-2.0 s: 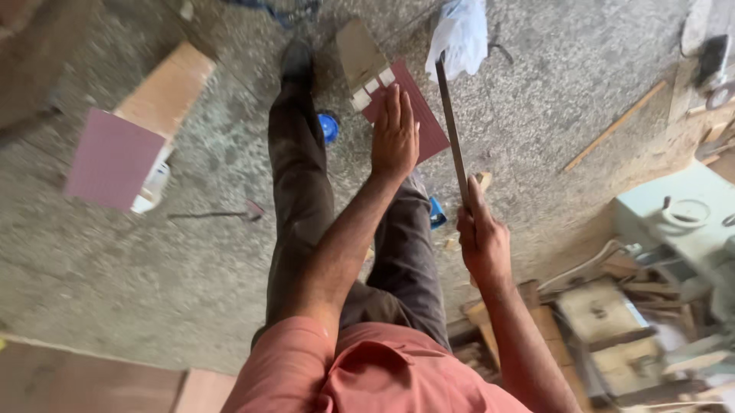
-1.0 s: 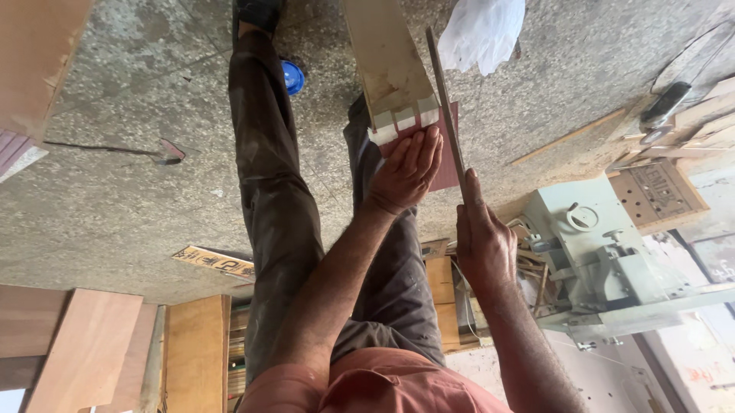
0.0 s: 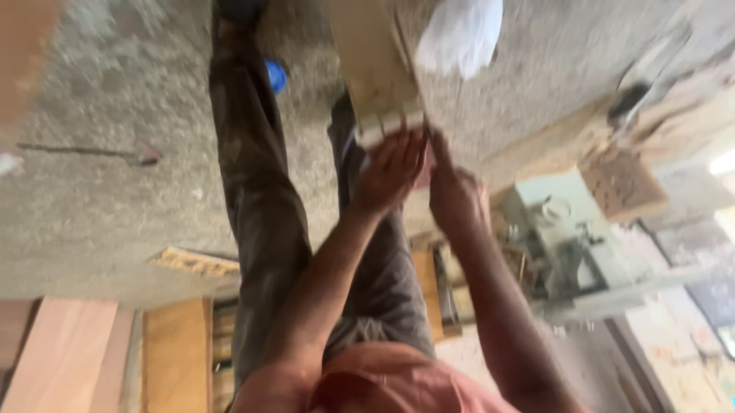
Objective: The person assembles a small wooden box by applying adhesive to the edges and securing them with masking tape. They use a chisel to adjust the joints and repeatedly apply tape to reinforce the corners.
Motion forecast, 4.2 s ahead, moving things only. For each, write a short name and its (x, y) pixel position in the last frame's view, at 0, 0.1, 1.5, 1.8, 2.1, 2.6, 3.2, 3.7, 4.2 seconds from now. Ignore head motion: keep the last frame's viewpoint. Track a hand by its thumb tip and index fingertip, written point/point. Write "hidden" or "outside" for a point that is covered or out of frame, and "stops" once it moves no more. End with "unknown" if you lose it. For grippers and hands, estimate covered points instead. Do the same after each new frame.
wooden drawer box with maroon front: (382, 98) (386, 104) (384, 112) (391, 122) (397, 137) (408, 131) (424, 128) (403, 97) (412, 128)
metal file with white handle: (420, 103) (444, 112) (417, 161) (412, 148) (438, 168) (433, 148) (430, 148) (417, 203) (423, 184)
left hand: (418, 167)/(418, 144) (416, 168)/(420, 146) (401, 142)/(402, 114) (411, 143)/(417, 117) (402, 127)/(409, 98) (409, 120)/(408, 95) (430, 115)/(449, 88) (397, 80)/(424, 59) (383, 79)/(399, 55)
right hand: (436, 177)/(439, 133) (449, 187)/(461, 142) (426, 234)/(433, 192) (419, 192)/(424, 152) (435, 221)/(449, 197) (430, 203)/(439, 170) (426, 190)/(439, 161) (404, 219)/(402, 205) (421, 178)/(426, 173)

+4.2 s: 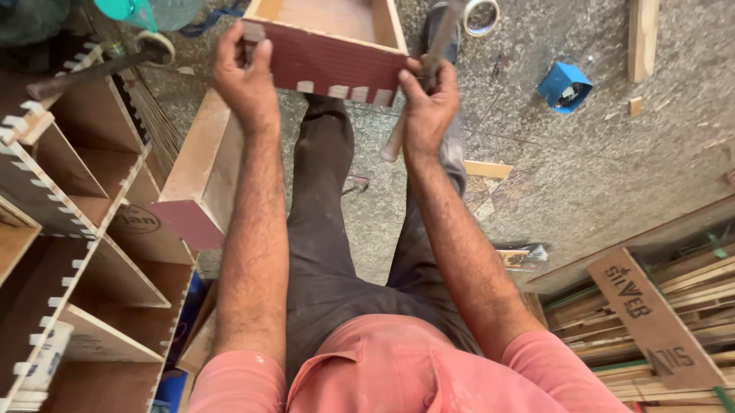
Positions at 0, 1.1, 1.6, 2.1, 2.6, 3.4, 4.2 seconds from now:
wooden drawer box with maroon front: (327, 44) (302, 32) (204, 6) (178, 62) (236, 43) (322, 54) (319, 48)
metal file with white handle: (427, 71) (410, 53) (426, 52) (446, 89) (463, 121) (410, 102) (406, 107)
left hand: (266, 45)/(244, 23) (245, 40)/(207, 12) (274, 37)/outside (257, 63)/(215, 39) (279, 67)/(267, 34) (372, 87)/(381, 68) (368, 89)/(379, 68)
right hand: (406, 70)/(422, 55) (399, 46)/(410, 39) (427, 53)/(428, 42) (509, 37)/(513, 35) (460, 150)/(460, 131) (417, 138)/(419, 103) (409, 131)/(406, 101)

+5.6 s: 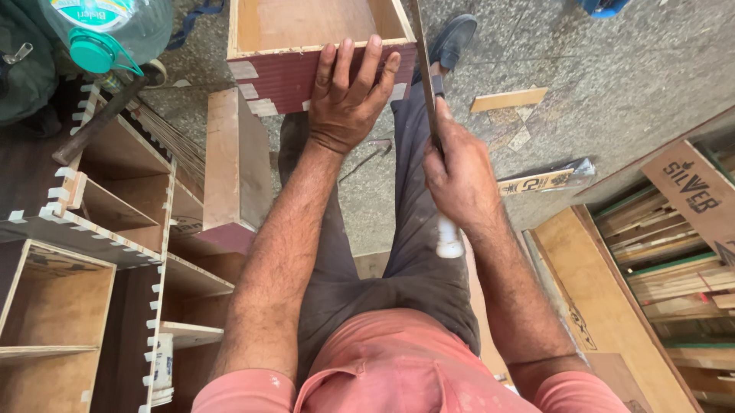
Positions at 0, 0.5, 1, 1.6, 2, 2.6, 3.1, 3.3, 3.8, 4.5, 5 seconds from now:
wooden drawer box with maroon front: (316, 52) (324, 56) (317, 55) (297, 52) (303, 39) (310, 47) (282, 60) (277, 59) (302, 174) (343, 125) (303, 139)
metal file with white handle: (431, 109) (428, 102) (429, 96) (415, 99) (420, 94) (413, 113) (560, 126) (574, 73) outside (617, 50) (620, 105)
left hand: (381, 77)/(395, 56) (381, 79)/(397, 51) (386, 79)/(403, 56) (374, 68)/(388, 46) (376, 62)/(391, 37) (388, 65)/(400, 38) (353, 79)/(369, 58) (343, 97)/(354, 69) (367, 218)/(358, 186) (268, 241)/(226, 209) (183, 234)/(176, 197)
right hand: (433, 146)/(440, 93) (432, 127)/(433, 79) (421, 115)/(421, 67) (420, 128)/(427, 84) (417, 110)/(422, 60) (414, 112)/(416, 74) (545, 139)/(573, 110) (565, 91)/(584, 63) (601, 26)/outside (435, 284)/(430, 259) (369, 259)/(365, 249)

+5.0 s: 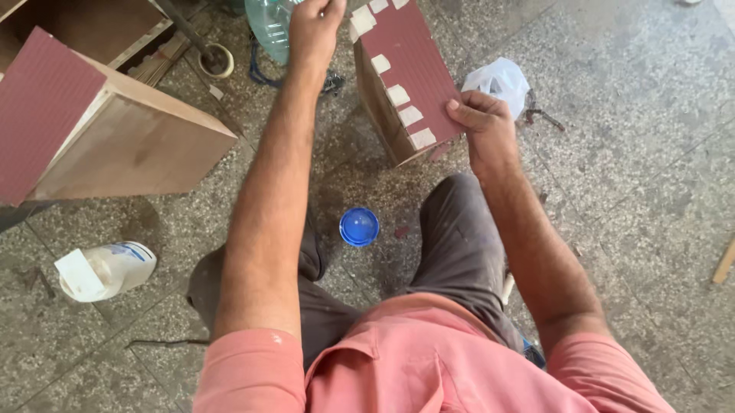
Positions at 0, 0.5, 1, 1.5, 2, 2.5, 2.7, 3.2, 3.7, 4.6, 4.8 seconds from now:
wooden drawer box with maroon front: (404, 78) (360, 87) (371, 69) (370, 84) (373, 100) (399, 122) (395, 117) (402, 114) stops
masking tape roll: (488, 210) (488, 210) (488, 210) (488, 210) (488, 210) (488, 210) (488, 210) (494, 212) (479, 163) (397, 154) (391, 150)
left hand: outside/(344, 1) (362, 55)/(324, 30) (313, 19)/(321, 5) (327, 48)/(311, 32) (359, 69)/(320, 37) (387, 128)/(389, 87) (382, 132)/(392, 77) (389, 146)/(394, 125) (384, 158)/(384, 145) (387, 116)/(378, 123) (387, 110)/(380, 110)
right hand: (451, 103)/(445, 103) (407, 116)/(407, 111) (406, 104)/(405, 101) (381, 47)/(385, 7) (427, 65)/(427, 33) (515, 233)/(515, 230) (491, 229)/(490, 225) (479, 213)/(487, 221) (481, 178)/(473, 183) (385, 146)/(387, 141) (385, 139)/(390, 131)

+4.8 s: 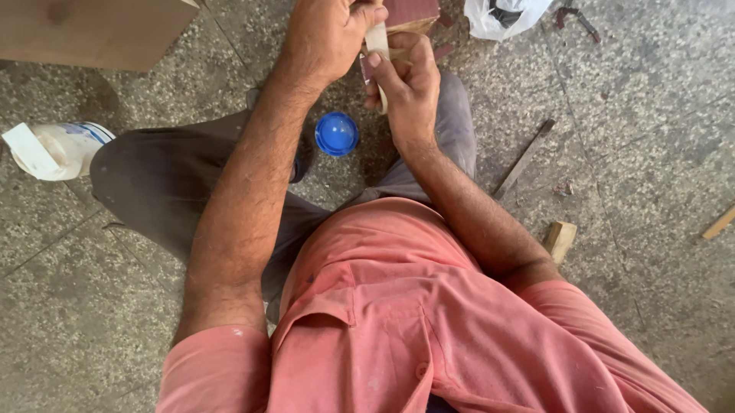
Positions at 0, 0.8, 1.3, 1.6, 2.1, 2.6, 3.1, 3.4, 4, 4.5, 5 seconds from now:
wooden drawer box with maroon front: (404, 17) (404, 17) (404, 17) (404, 17) (404, 17) (404, 17) (404, 17) (404, 17) (404, 17) (405, 21) outside
masking tape roll: (378, 80) (400, 92) (395, 132) (433, 108) (435, 87) (419, 148) (469, 88) (443, 79) (431, 89) (409, 133) (458, 112)
left hand: (388, 11)/(379, 9) (407, 63)/outside (397, 73)/outside (418, 90)/(405, 52) (422, 28)/(409, 10) (449, 20)/outside (444, 53)/(438, 7) (438, 42)/(423, 39) (442, 23)/outside (428, 82)/(427, 12) (433, 97)/(430, 55)
right hand: (377, 56)/(386, 44) (399, 71)/(397, 87) (387, 117)/(384, 121) (412, 99)/(411, 104) (415, 54)/(409, 61) (411, 114)/(413, 125) (437, 95)/(430, 104) (421, 65)/(412, 69) (418, 78)/(407, 88) (397, 100)/(389, 109) (418, 109)/(411, 109)

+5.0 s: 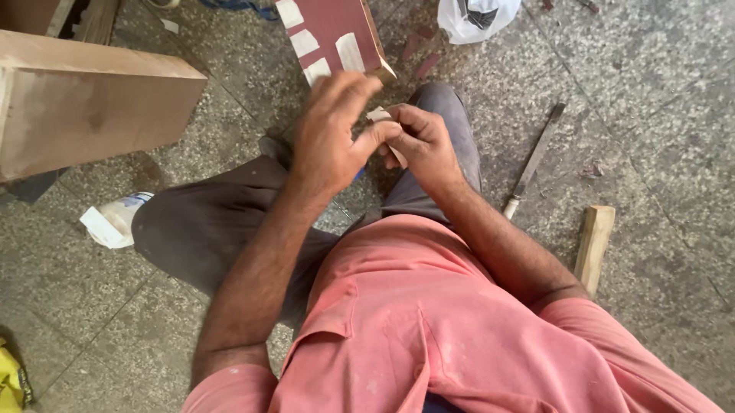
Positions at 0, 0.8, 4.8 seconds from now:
wooden drawer box with maroon front: (333, 37) (370, 37) hidden
masking tape roll: (392, 140) (395, 120) outside
left hand: (386, 120)/(370, 84) (394, 78)/outside unknown
right hand: (384, 130)/(379, 130) (391, 99)/(380, 107) outside

